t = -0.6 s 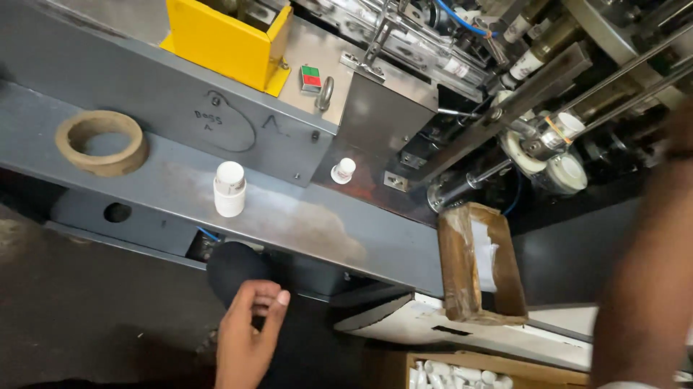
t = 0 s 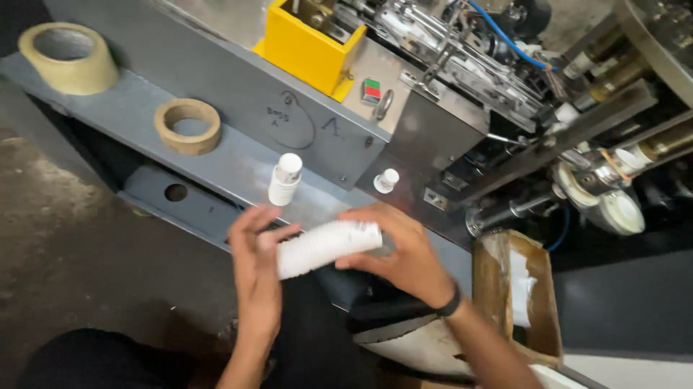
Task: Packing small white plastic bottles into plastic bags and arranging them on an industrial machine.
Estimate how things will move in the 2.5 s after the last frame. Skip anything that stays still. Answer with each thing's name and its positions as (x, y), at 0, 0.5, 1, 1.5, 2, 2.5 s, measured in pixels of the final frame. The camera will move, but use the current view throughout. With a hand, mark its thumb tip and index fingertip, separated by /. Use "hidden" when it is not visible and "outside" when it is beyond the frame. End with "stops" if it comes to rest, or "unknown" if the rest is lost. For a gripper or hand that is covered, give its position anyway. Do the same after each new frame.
short stack of white paper cups: (285, 179) (285, 179) (316, 199) (324, 198) stops
tall stack of white paper cups: (327, 246) (401, 178) (345, 217) (342, 205) (350, 214) (350, 214)
single white paper cup: hidden hidden hidden hidden (357, 185) (391, 206)
left hand: (275, 240)/(270, 215) (296, 226)/(274, 207) (316, 222)/(295, 184) (240, 272)/(220, 254) (254, 311)/(243, 290) (255, 304)/(248, 302)
right hand: (340, 269)/(343, 219) (381, 187)/(400, 168) (335, 231)/(347, 203) (336, 213)/(351, 178) (351, 198)/(369, 171) (392, 213)/(404, 199)

